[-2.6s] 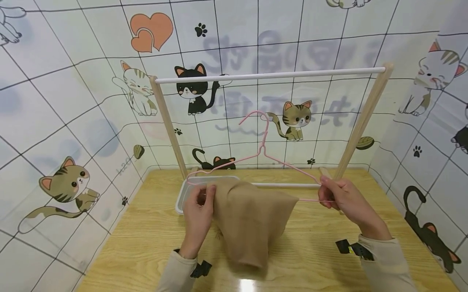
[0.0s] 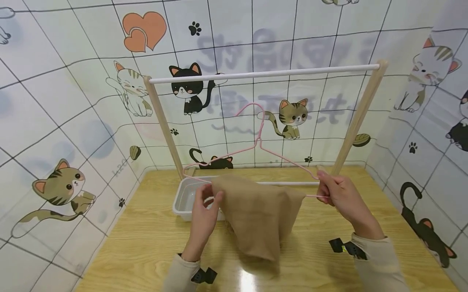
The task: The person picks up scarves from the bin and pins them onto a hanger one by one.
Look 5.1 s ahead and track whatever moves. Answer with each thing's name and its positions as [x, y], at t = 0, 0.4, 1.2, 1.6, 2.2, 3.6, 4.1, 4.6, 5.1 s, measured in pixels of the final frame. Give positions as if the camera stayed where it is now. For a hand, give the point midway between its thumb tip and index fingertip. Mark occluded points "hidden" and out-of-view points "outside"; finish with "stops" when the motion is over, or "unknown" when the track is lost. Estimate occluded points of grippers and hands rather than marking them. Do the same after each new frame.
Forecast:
tan fringed scarf: [257, 216] [255, 227] [252, 225] [250, 219] [251, 223] [249, 224] [250, 224] [252, 224] [254, 224]
pink wire hanger: [257, 152] [253, 160] [257, 156] [256, 153] [251, 154] [248, 159] stops
left hand: [222, 189] [237, 203] [225, 201] [214, 192] [272, 195] [278, 199] [279, 199] [281, 199] [283, 199]
right hand: [327, 185] [321, 189] [326, 188] [327, 187] [322, 185] [321, 189] stops

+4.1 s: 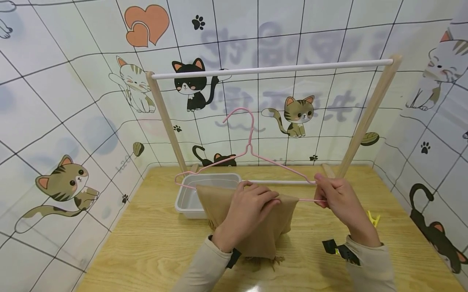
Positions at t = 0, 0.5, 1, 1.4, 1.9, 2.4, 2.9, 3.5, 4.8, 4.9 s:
tan fringed scarf: [252, 225] [255, 224] [256, 225] [258, 223] [261, 222] stops
pink wire hanger: [249, 157] [248, 156] [249, 156] [253, 156] [256, 156] stops
left hand: [283, 200] [285, 200] [287, 200] [276, 201] [256, 198] [246, 197] [238, 196] [230, 196] [246, 199] [246, 200]
right hand: [323, 191] [322, 190] [323, 191] [327, 190] [332, 189] stops

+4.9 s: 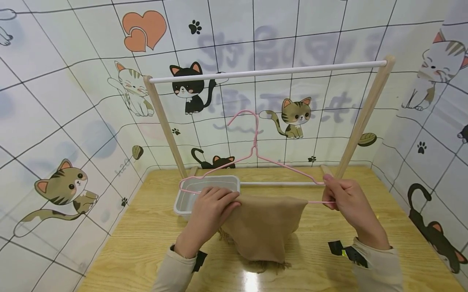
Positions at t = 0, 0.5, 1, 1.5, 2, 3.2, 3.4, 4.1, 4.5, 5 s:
pink wire hanger: [254, 160] [256, 160] [255, 163] [255, 165] [253, 167] [252, 169] stops
left hand: [243, 201] [225, 190] [200, 171] [204, 175] [210, 192] [202, 196] [204, 196] [204, 195] [201, 194] [199, 194]
right hand: [331, 190] [332, 190] [333, 191] [333, 192] [331, 192] [326, 193] [326, 194] [324, 191] [340, 181] [350, 181]

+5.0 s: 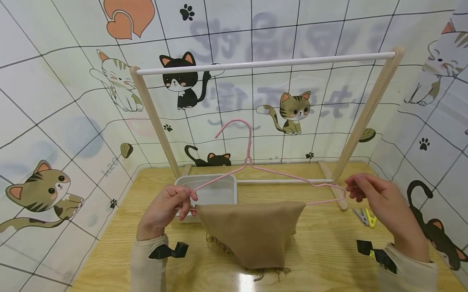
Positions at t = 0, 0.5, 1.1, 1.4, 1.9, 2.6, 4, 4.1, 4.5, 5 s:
right hand: [354, 181] [366, 180] [365, 182] [363, 184] [358, 192] [357, 199] [357, 215] [358, 214] [361, 211] [361, 211]

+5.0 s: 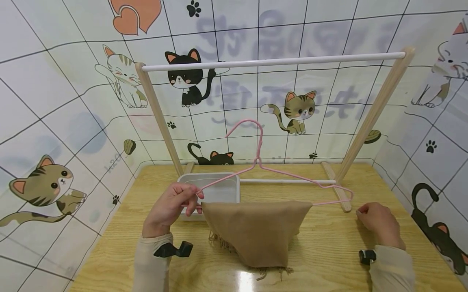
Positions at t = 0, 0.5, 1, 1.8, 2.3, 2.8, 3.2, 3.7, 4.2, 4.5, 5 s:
gray clothespin: [361, 213] [361, 212] [358, 199] [368, 184] [368, 177] [360, 176] [357, 174] [347, 175] [330, 181] [320, 185] [294, 193]
right hand: [365, 213] [367, 202] [370, 195] [374, 185] [379, 178] [373, 179] [370, 179] [365, 179] [350, 188] [340, 193] [312, 201]

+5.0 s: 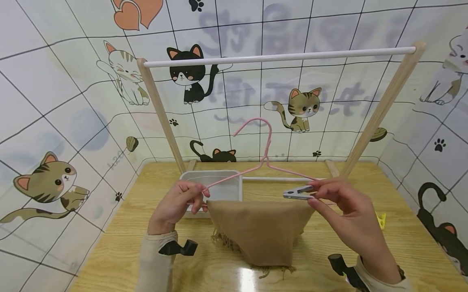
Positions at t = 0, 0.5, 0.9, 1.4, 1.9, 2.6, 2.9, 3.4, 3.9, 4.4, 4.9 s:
gray clothespin: [299, 193] [287, 196] [277, 198] [263, 197] [250, 198] [234, 201] [231, 201] [229, 202] [227, 204] [223, 204] [223, 204]
right hand: [317, 201] [304, 205] [293, 206] [279, 205] [262, 204] [246, 203] [243, 202] [244, 202] [244, 203] [236, 202] [237, 200]

